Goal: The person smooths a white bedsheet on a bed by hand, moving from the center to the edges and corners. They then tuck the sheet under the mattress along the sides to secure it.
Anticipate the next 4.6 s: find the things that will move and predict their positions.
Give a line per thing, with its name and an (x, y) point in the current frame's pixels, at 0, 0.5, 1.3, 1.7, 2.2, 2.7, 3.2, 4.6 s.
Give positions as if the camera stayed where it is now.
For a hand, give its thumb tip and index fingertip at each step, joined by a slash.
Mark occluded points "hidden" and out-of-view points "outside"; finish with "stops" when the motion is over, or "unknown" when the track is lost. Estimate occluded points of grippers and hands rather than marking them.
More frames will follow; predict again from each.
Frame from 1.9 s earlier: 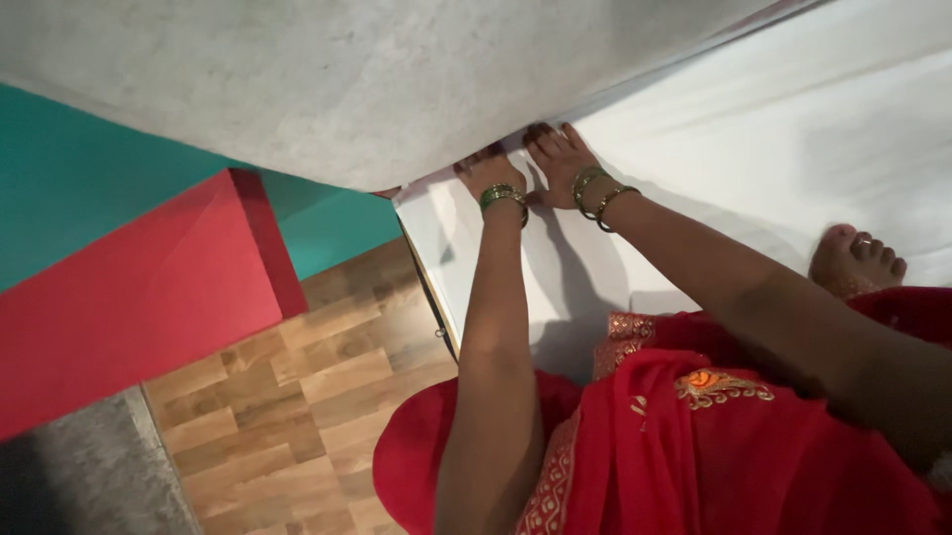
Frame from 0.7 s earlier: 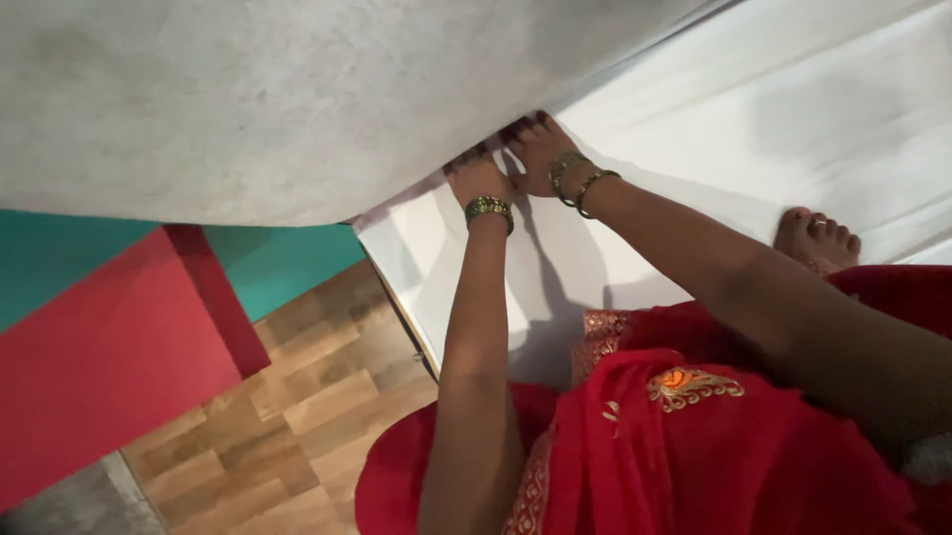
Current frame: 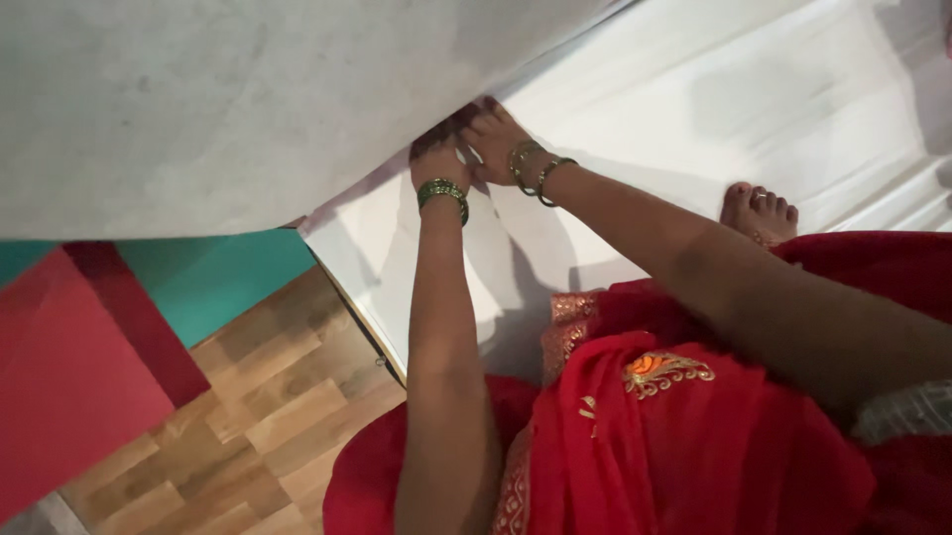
left hand: (474, 161)/(449, 117) (472, 167)/(448, 118) (476, 162)/(463, 121) (477, 149)/(470, 134) (482, 168)/(450, 119) (487, 178)/(455, 116) (496, 149)/(488, 110) (500, 152)/(490, 124)
right hand: (475, 175)/(468, 134) (480, 171)/(478, 127) (487, 169)/(466, 126) (485, 178)/(486, 148) (486, 176)/(489, 118) (482, 178)/(494, 117) (515, 158)/(498, 113) (509, 166)/(506, 114)

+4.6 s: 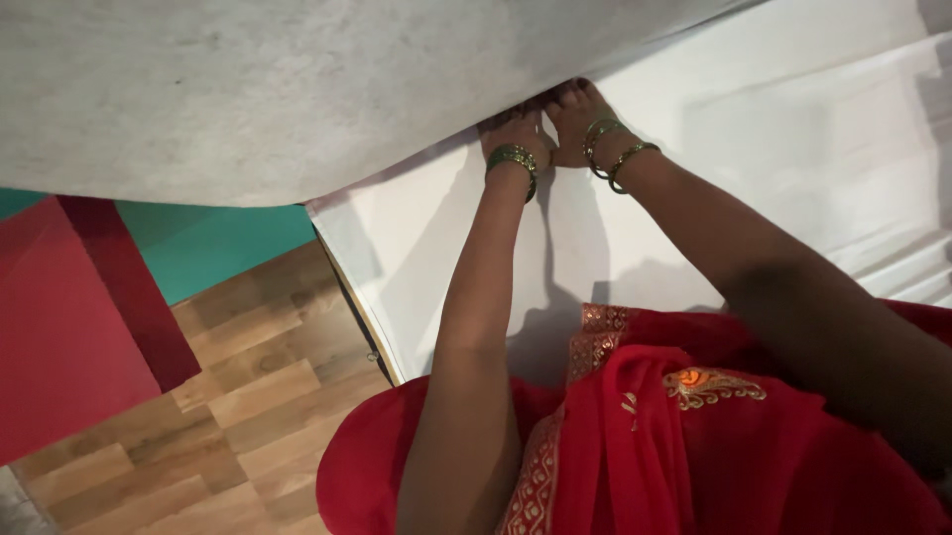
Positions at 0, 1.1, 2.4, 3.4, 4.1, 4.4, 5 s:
white bedsheet: (714, 134) (769, 159) (752, 101) (794, 70) (794, 67) (782, 73) (704, 169)
left hand: (545, 139)/(538, 109) (595, 115)/(580, 68) (573, 127)/(550, 66) (604, 118)/(582, 73) (601, 99)/(579, 39) (610, 71)/(580, 37) (640, 101)/(612, 46)
right hand: (549, 157)/(553, 103) (576, 161)/(576, 105) (594, 105)/(590, 71) (610, 104)/(605, 77) (616, 99)/(622, 34) (617, 99)/(620, 46) (647, 91)/(622, 47)

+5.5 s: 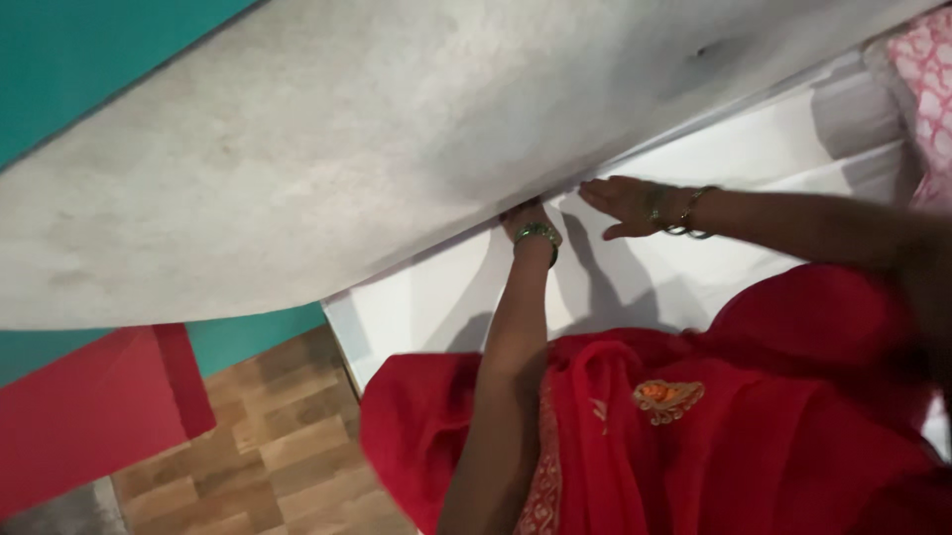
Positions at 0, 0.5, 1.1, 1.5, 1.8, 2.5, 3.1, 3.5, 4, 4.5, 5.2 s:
white bedsheet: (625, 275) (628, 276) (636, 260) (629, 265) (627, 265) (637, 272) (649, 259) (650, 258) (658, 259) (663, 258) (677, 251)
left hand: (547, 237)/(525, 188) (567, 243)/(542, 202) (582, 227)/(561, 183) (574, 232)/(562, 182) (579, 230)/(562, 178) (590, 223)/(591, 176) (609, 216)/(598, 169) (610, 210)/(599, 157) (619, 203)/(614, 152) (647, 194)/(631, 152) (647, 196)/(641, 148)
right hand: (604, 240)/(582, 190) (596, 243)/(576, 189) (591, 221)/(573, 190) (602, 214)/(587, 174) (602, 220)/(586, 169) (614, 215)/(606, 165) (633, 212)/(611, 170) (626, 202)/(611, 157) (645, 187)/(648, 138) (653, 191)/(645, 154) (657, 188)/(660, 141)

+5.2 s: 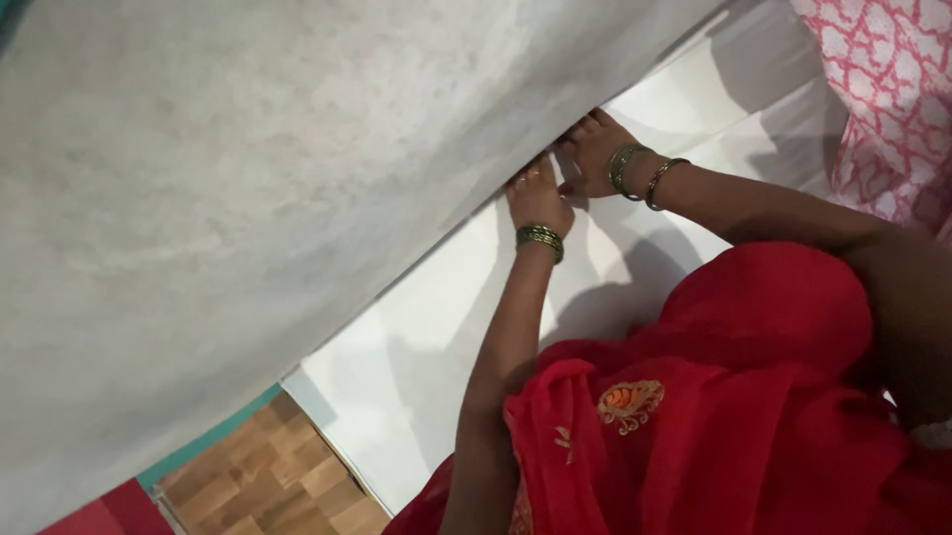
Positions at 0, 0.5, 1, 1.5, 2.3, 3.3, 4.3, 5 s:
white bedsheet: (602, 253) (610, 255) (603, 248) (603, 250) (607, 215) (483, 289) (498, 294) (508, 281)
left hand: (562, 198)/(542, 149) (575, 191)/(548, 138) (570, 193)/(546, 129) (569, 187)/(553, 135) (600, 165)/(577, 116) (600, 134)/(583, 111) (628, 123)/(607, 104) (655, 142)/(631, 83)
right hand: (563, 195)/(558, 139) (571, 185)/(560, 143) (577, 167)/(588, 108) (578, 165)/(581, 99) (593, 161)/(579, 116) (609, 157)/(605, 100) (631, 129)/(629, 89) (654, 116)/(636, 76)

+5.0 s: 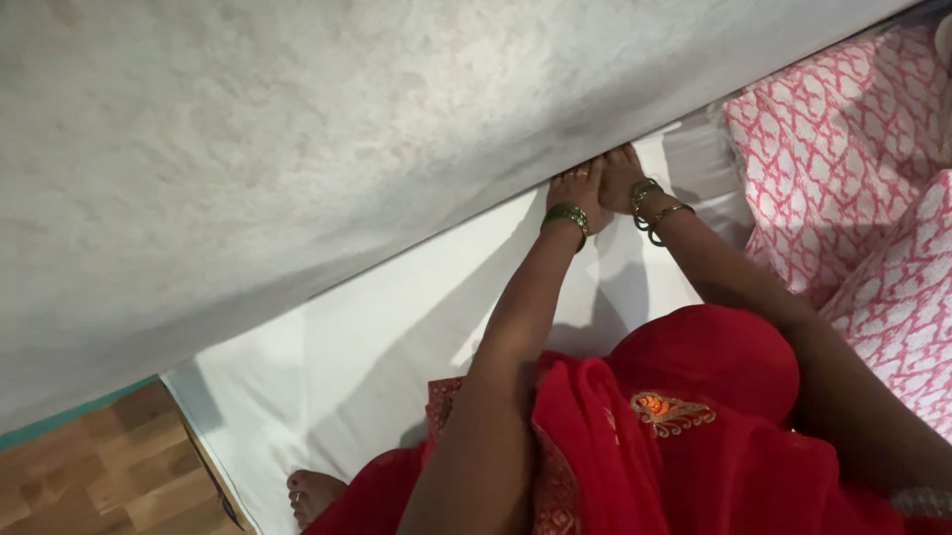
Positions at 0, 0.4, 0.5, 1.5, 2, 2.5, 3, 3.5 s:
white bedsheet: (446, 305) (451, 295) (449, 292) (448, 295) (460, 296) (466, 289) stops
left hand: (606, 209)/(596, 155) (612, 201)/(593, 148) (611, 201)/(591, 151) (622, 199)/(604, 143) (612, 156)/(598, 142) (628, 168)/(615, 151) (631, 182)/(627, 141) (635, 173)/(627, 151)
right hand: (605, 188)/(597, 151) (596, 183)/(591, 158) (600, 177)/(595, 152) (609, 171)/(610, 147) (622, 171)/(618, 140) (625, 165)/(628, 141) (632, 167)/(626, 142) (645, 158)/(644, 129)

